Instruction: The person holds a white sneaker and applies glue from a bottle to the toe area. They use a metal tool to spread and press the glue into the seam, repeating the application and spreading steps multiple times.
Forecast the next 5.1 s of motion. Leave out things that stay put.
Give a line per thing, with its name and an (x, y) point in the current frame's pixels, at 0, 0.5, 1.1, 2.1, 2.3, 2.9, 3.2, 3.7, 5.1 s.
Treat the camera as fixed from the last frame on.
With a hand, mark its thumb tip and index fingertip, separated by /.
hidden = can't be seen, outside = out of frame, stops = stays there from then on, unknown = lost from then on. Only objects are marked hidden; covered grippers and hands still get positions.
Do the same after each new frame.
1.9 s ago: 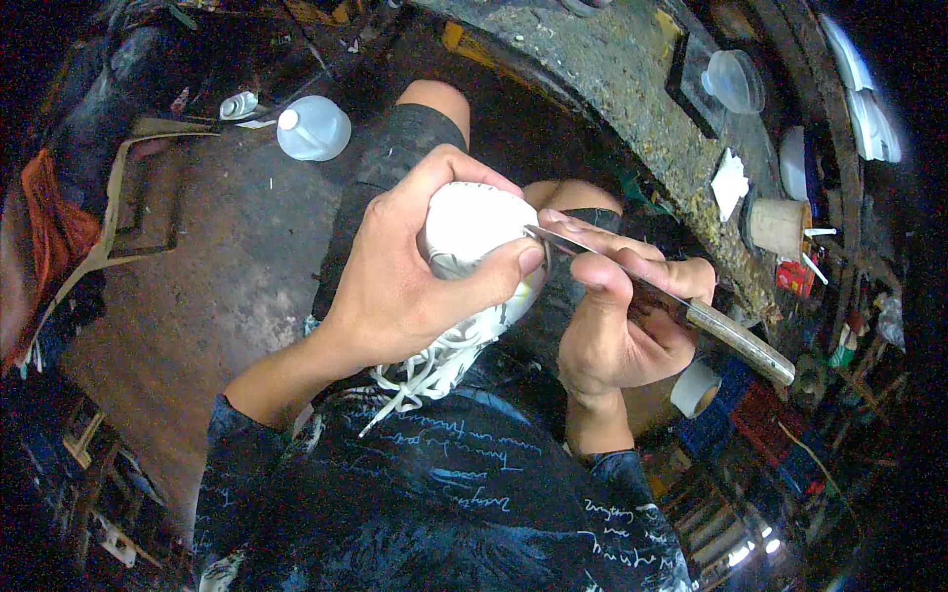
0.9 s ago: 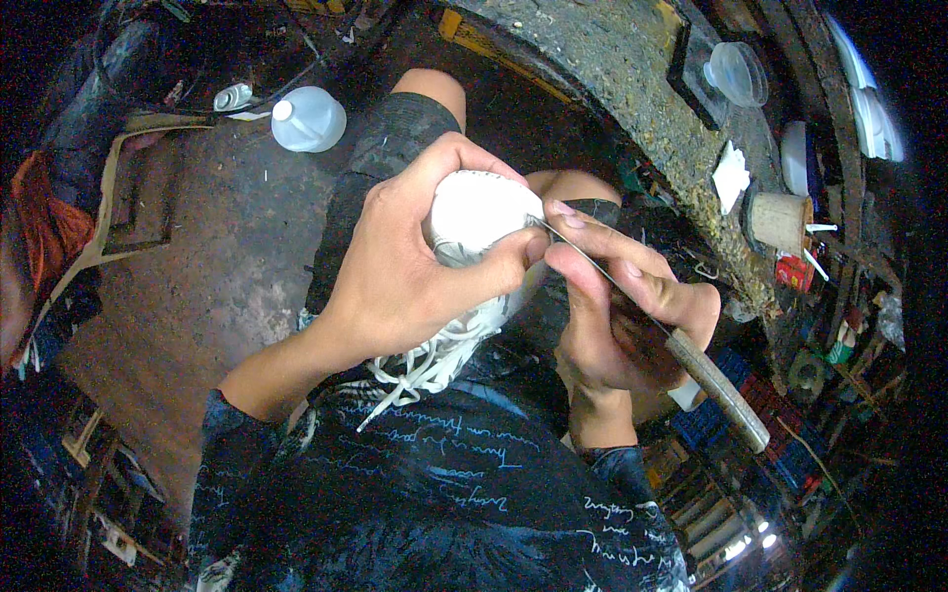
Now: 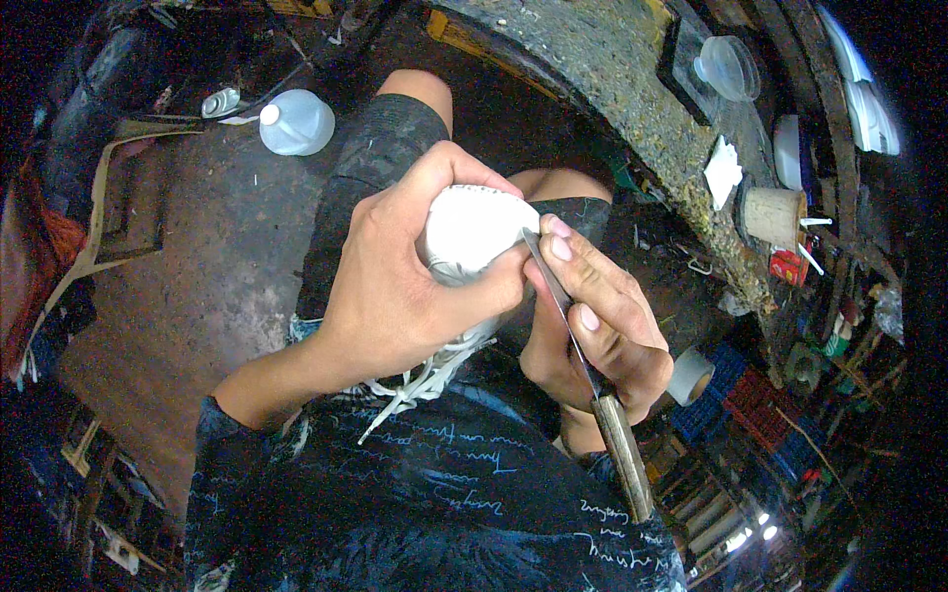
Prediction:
metal knife with wooden handle: (592, 374) (586, 375) (599, 367) (635, 333) (625, 342) (612, 351) (601, 351) (646, 350) (594, 374)
left hand: (524, 257)/(501, 198) (523, 256)/(500, 200) (518, 251)/(494, 197) (524, 244)/(502, 193) (524, 239)/(502, 191) (529, 234)/(500, 191) (528, 234)/(498, 191) (543, 266)/(521, 205) (537, 255)/(515, 206)
right hand: (551, 292)/(589, 308) (536, 287)/(573, 289) (538, 259)/(604, 250) (545, 255)/(621, 276) (548, 255)/(617, 269) (542, 254)/(594, 253) (537, 271)/(592, 273) (580, 267)/(646, 291) (541, 279)/(585, 275)

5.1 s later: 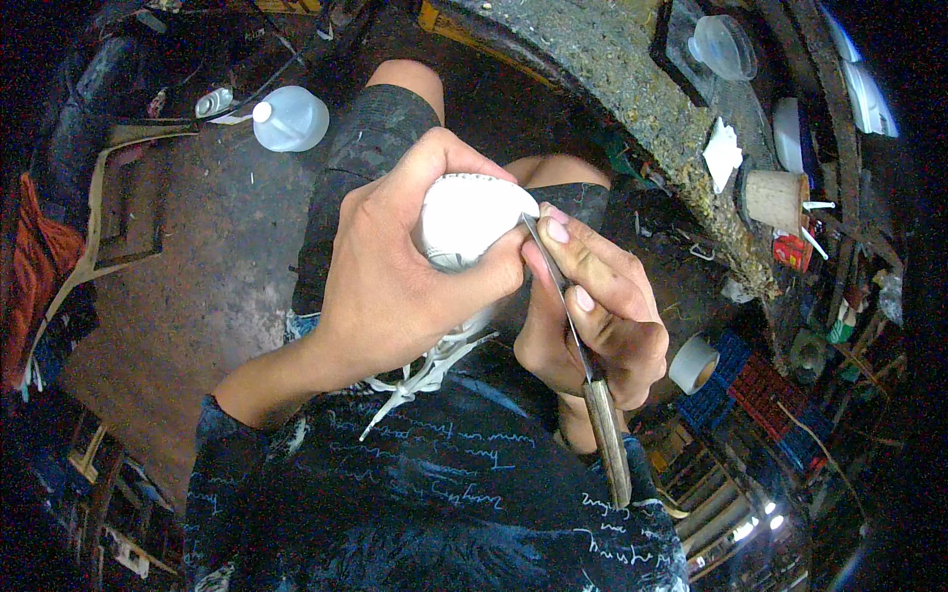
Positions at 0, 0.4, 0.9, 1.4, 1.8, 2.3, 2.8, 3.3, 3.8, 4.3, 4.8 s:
white sneaker: (464, 265) (461, 266) (461, 266) (455, 259) (453, 270) (448, 260) (391, 235) (397, 223) (409, 233) (410, 244) (409, 242)
metal knife with wooden handle: (585, 361) (582, 359) (578, 356) (651, 272) (640, 267) (661, 213) (645, 14) (630, 3) (625, 2) stops
glue bottle with thin nozzle: hidden hidden hidden hidden hidden hidden hidden hidden hidden (563, 211) (524, 228)
left hand: (521, 238)/(497, 187) (520, 238)/(495, 188) (517, 232)/(492, 187) (519, 221)/(487, 177) (505, 212)/(485, 171) (497, 199)/(474, 162) (412, 138)/(408, 134) (414, 124)/(407, 124) (427, 134)/(420, 134) (416, 145)/(413, 146) (423, 142)/(416, 144)
right hand: (529, 263)/(569, 255) (526, 262)/(568, 260) (525, 257)/(565, 250) (571, 232)/(637, 236) (562, 222)/(628, 225) (590, 165)/(634, 157) (616, 14)/outside outside outside (522, 218)/(560, 175) (489, 236)/(537, 193)

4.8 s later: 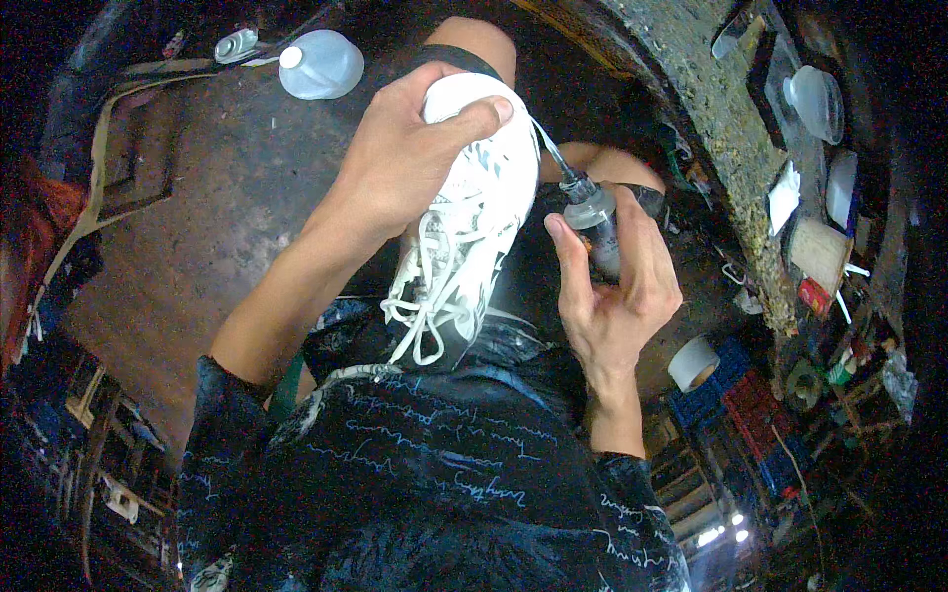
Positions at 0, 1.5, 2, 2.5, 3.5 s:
glue bottle with thin nozzle: (594, 222) (599, 225) (612, 227) (621, 221) (629, 217)
left hand: (506, 107)/(491, 106) (506, 107)/(498, 106) (517, 96)/(504, 103) stops
right hand: (555, 222)/(615, 189) (560, 223)/(619, 191) (569, 220)/(626, 189) (580, 217)/(639, 183) (591, 217)/(648, 179)

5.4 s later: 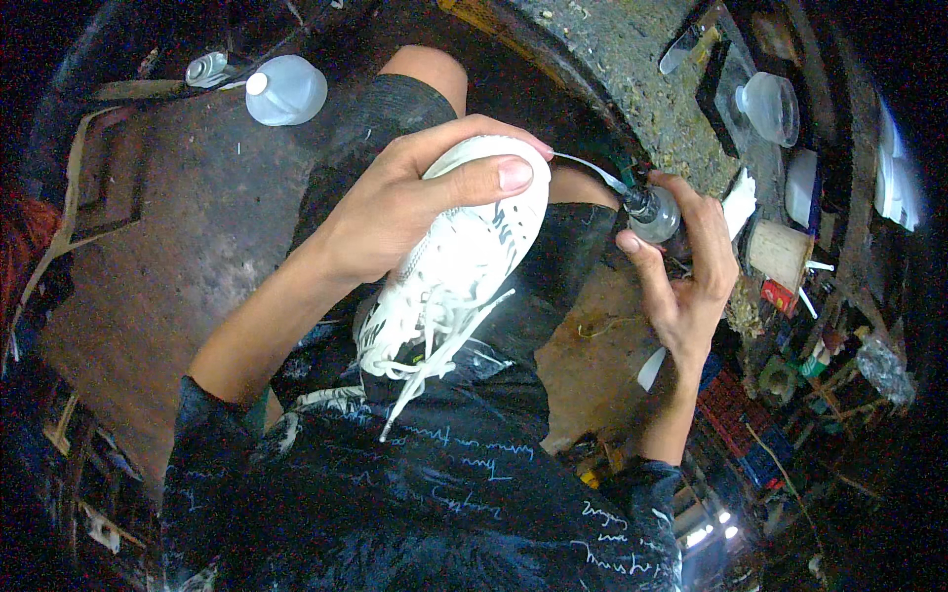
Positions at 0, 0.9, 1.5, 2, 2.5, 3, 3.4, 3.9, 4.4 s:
white sneaker: (456, 259) (456, 263) (457, 263) (458, 263) (458, 262) (461, 274) (454, 289) stops
glue bottle with thin nozzle: (655, 216) (650, 218) (648, 219) (651, 220) (660, 221) (684, 235) (673, 236) (669, 231) (668, 229)
left hand: (519, 171)/(542, 163) (525, 189)/(543, 169) (520, 193)/(541, 165) (519, 190)/(542, 163) (526, 189)/(542, 167) (550, 204)/(567, 173) (557, 222)/(560, 202) (554, 223)/(553, 199) (551, 216)/(550, 196)
right hand: (619, 234)/(660, 178) (620, 238)/(661, 186) (623, 238)/(660, 180) (625, 239)/(664, 183) (631, 242)/(670, 187) (647, 247)/(688, 192) (644, 256)/(680, 201) (649, 250)/(680, 195) (644, 248)/(678, 197)

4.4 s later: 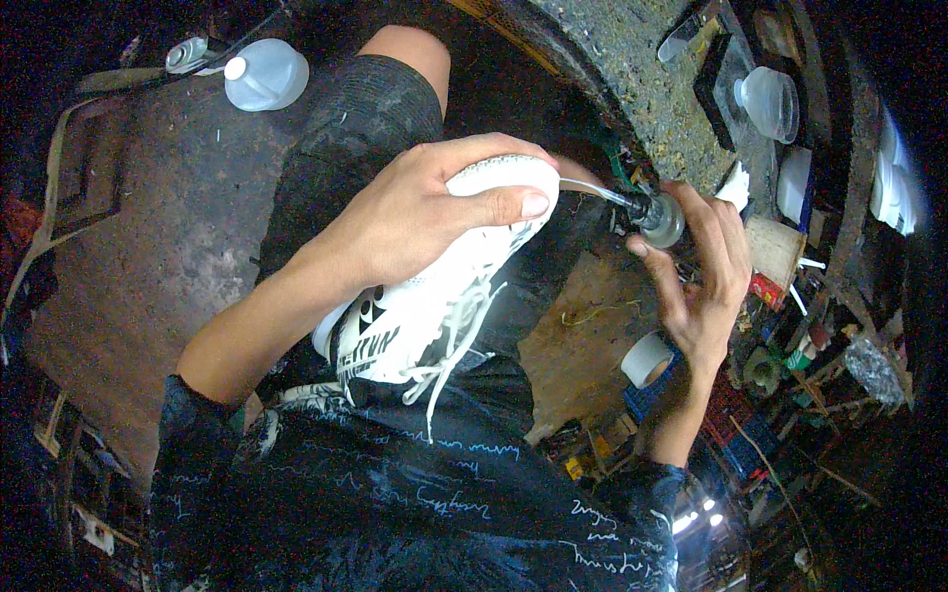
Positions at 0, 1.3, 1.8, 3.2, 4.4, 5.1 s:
glue bottle with thin nozzle: (661, 221) (642, 216) (638, 218) (638, 220) (646, 214) (547, 242)
left hand: (539, 205)/(538, 183) (531, 193)/(535, 170) (516, 210)/(540, 164) (519, 218)/(540, 173) (515, 214)/(537, 178) (451, 203)/(427, 130)
right hand: (634, 239)/(672, 188) (610, 234)/(648, 184) (609, 237)/(642, 185) (627, 244)/(650, 178) (621, 236)/(655, 179) (528, 260)/(531, 182)

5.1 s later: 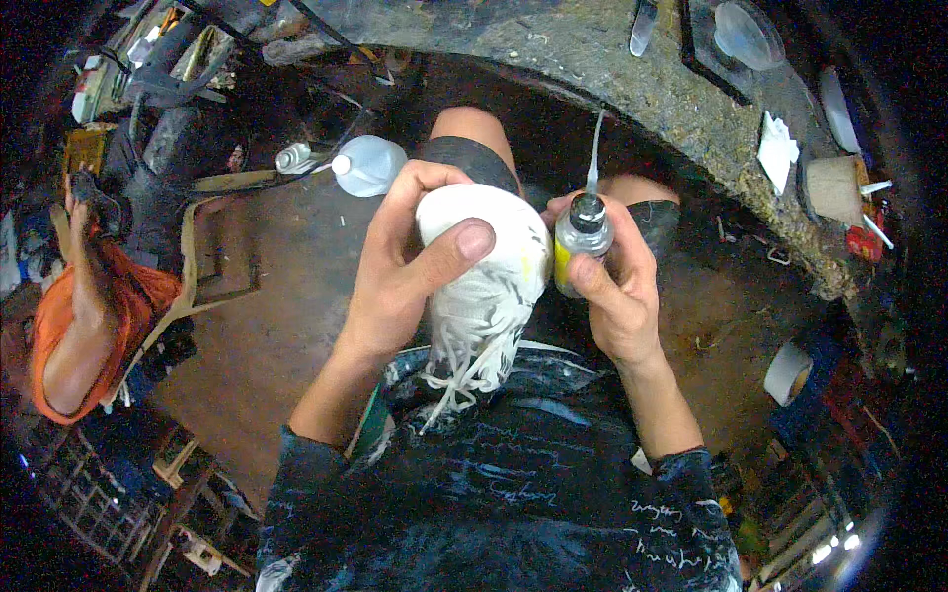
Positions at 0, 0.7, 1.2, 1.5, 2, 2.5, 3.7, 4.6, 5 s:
white sneaker: (483, 284) (462, 283) (459, 270) (461, 262) (471, 266) (477, 262) stops
glue bottle with thin nozzle: (584, 246) (632, 247) (624, 224) (620, 220) (622, 223) (604, 249) (587, 244) stops
left hand: (479, 229)/(464, 187) (472, 216)/(451, 185) (479, 206)/(456, 181) (486, 191)/(460, 173) (480, 186)/(472, 180) (484, 180)/(480, 176) (485, 175)/(486, 172) (487, 180)/(488, 173) (492, 179)/(489, 173)
right hand: (565, 262)/(562, 202) (599, 265)/(634, 209) (610, 247)/(632, 187) (609, 243)/(627, 182) (605, 244)/(625, 187) (579, 263)/(607, 224) (553, 251)/(592, 233) stops

